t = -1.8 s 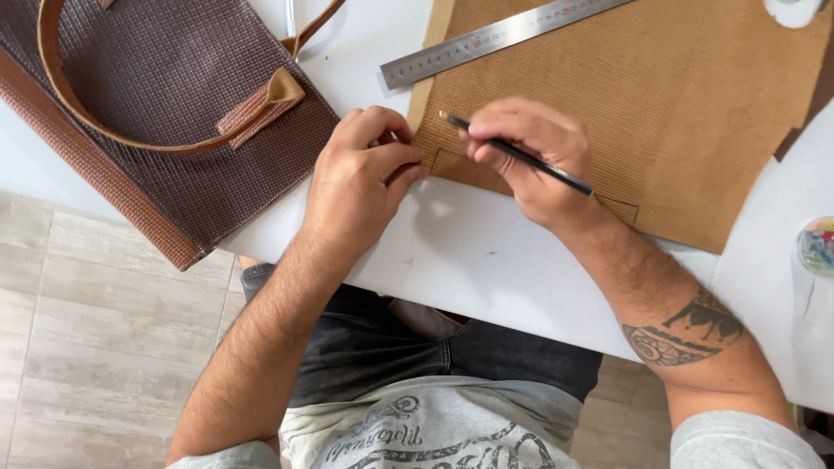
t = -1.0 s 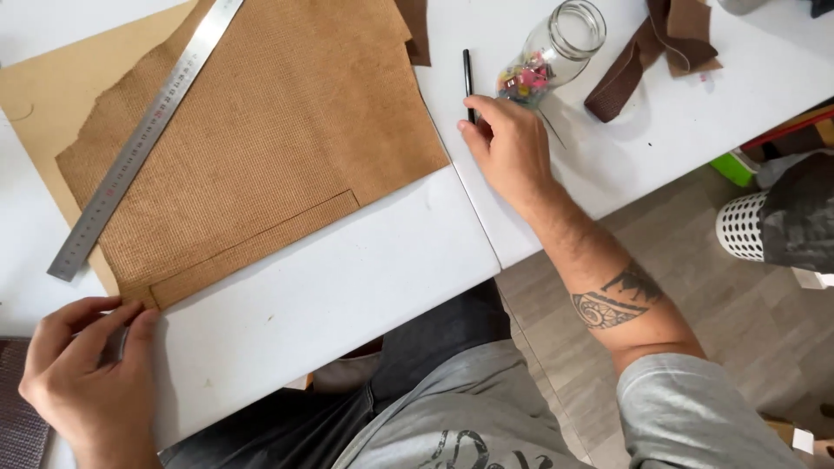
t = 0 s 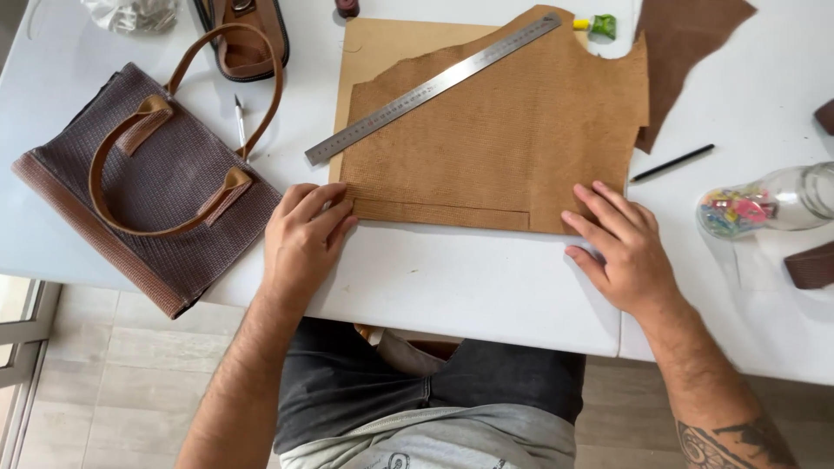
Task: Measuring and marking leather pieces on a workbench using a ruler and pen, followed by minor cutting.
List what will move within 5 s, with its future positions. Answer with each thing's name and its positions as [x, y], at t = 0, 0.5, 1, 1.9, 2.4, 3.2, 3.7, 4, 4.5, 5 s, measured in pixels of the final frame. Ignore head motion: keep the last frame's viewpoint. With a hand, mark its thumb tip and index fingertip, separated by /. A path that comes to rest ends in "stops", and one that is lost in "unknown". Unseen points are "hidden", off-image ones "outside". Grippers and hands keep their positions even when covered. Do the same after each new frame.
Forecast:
left hand: [357, 211]/[348, 203] [349, 215]/[341, 196] [226, 223]/[214, 188] [348, 304]/[345, 229] unknown
right hand: [566, 244]/[563, 214] [577, 246]/[577, 218] [575, 247]/[582, 221] [562, 289]/[575, 211] [582, 259]/[587, 197] [567, 260]/[617, 177] [808, 175]/[818, 149] outside outside outside

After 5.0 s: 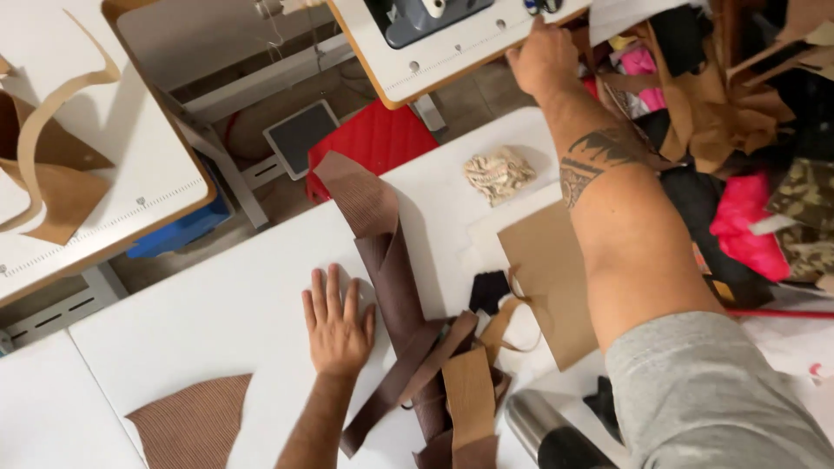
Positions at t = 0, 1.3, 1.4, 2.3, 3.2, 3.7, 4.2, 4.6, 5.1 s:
large black-handled scissors: [540, 7] outside outside outside outside outside outside outside outside
left hand: [372, 306]/[355, 280] [358, 346]/[365, 328] [338, 454]/[352, 426] outside outside outside outside outside outside
right hand: [508, 49]/[536, 26] [456, 409]/[447, 398] outside outside outside outside outside outside outside

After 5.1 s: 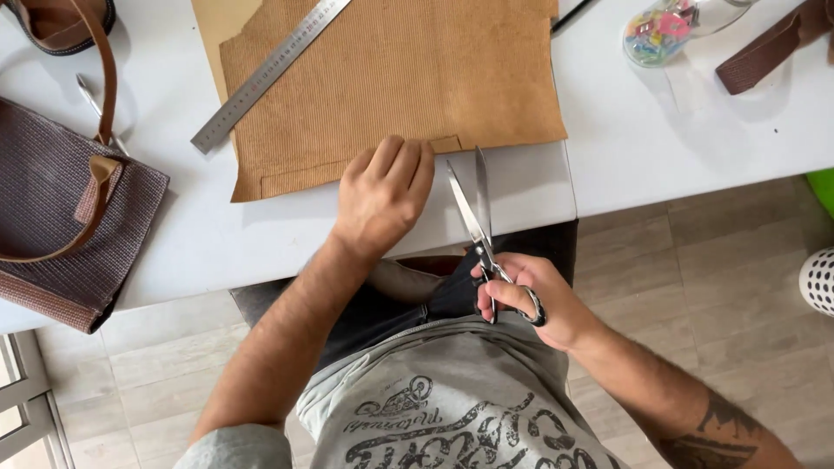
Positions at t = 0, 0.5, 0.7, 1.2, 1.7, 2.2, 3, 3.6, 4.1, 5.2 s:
steel ruler: [284, 56] [284, 56] [293, 51] [331, 16] [323, 18] [328, 49] [410, 51] [454, 100] outside [495, 30]
large black-handled scissors: [482, 242] [470, 265] [532, 192] outside outside stops
tan textured leather piece: [397, 78] [395, 79] [395, 79] [395, 79] [395, 79] [395, 79] [395, 79] [389, 71] [387, 76] [365, 15]
left hand: [419, 150]/[429, 148] [356, 209]/[355, 207] [265, 130]/[230, 85] [252, 100]/[255, 88] [255, 103]/[247, 95] [201, 131]/[190, 121] [186, 140]/[153, 107] [276, 141]/[209, 86] [275, 144]/[224, 83] [249, 119]/[217, 68]
right hand: [486, 282]/[477, 279] [480, 311]/[471, 293] [526, 255]/[540, 191] outside [401, 4]/outside [357, 42]/[352, 27] [427, 61]/[419, 28] [457, 116]/[458, 64] outside [515, 63]/[532, 70]

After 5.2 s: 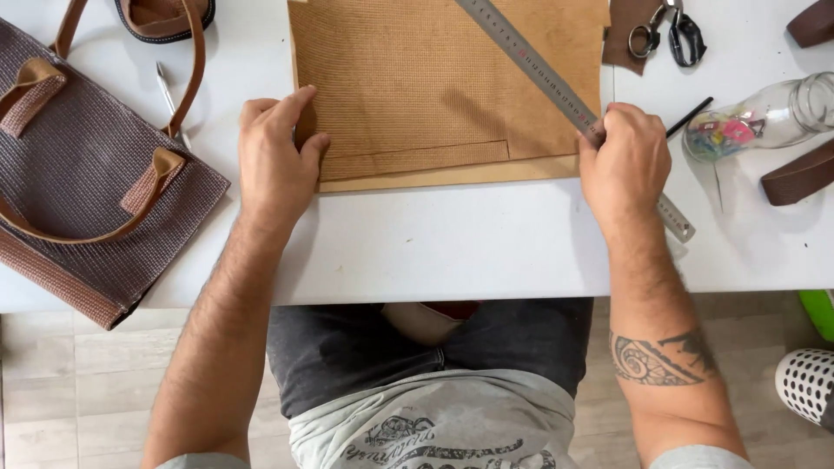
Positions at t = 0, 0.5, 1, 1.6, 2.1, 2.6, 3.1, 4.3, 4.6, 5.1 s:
steel ruler: [567, 102] [556, 135] [607, 128] [497, 152] [495, 159] stops
tan textured leather piece: [453, 65] [458, 70] [470, 87] stops
left hand: [323, 139]/[307, 87] [326, 152]/[301, 92] [343, 165]/[329, 125] [300, 167]/[305, 133] [314, 171]/[318, 151] [334, 177]/[332, 165] [327, 171]/[329, 164] [323, 166]/[317, 159] stops
right hand: [583, 136]/[600, 147] [569, 172]/[589, 187] [609, 159]/[646, 170] [498, 168]/[502, 138] [493, 166]/[497, 145] [527, 163]/[524, 145] [534, 166]/[530, 151] [540, 155]/[539, 144] [539, 159]/[542, 144] [539, 161]/[539, 150]

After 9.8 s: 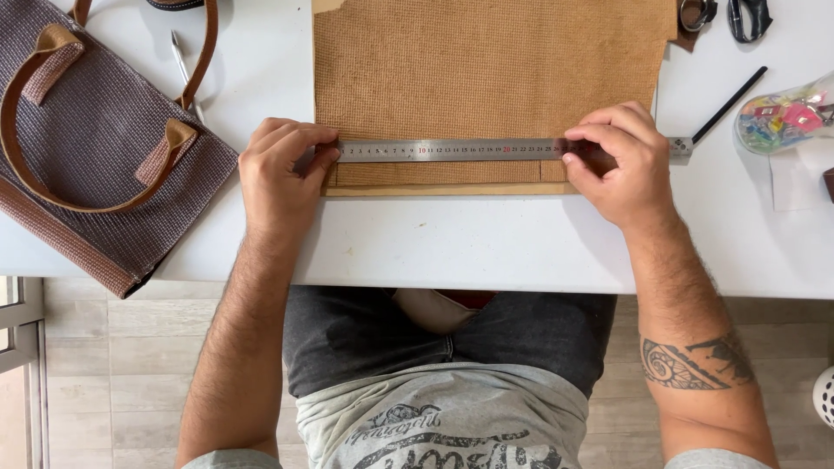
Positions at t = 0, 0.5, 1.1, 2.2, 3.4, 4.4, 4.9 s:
black pencil: [728, 104] [728, 104] [728, 104] [748, 98] outside [316, 97] [294, 95]
steel ruler: [515, 150] [515, 150] [514, 150] [523, 152] [492, 159] [502, 160] [538, 164]
left hand: [333, 146]/[332, 135] [335, 144]/[332, 137] [334, 144]/[331, 139] [479, 246]/[435, 167] [482, 239]/[429, 161] [476, 233]/[438, 171] [473, 233]/[429, 171]
right hand: [568, 148]/[567, 135] [568, 149]/[568, 136] [565, 148]/[567, 138] [701, 129]/[704, 132] [561, 19]/[552, 15] [323, 130]/[318, 130] [320, 133]/[323, 138]

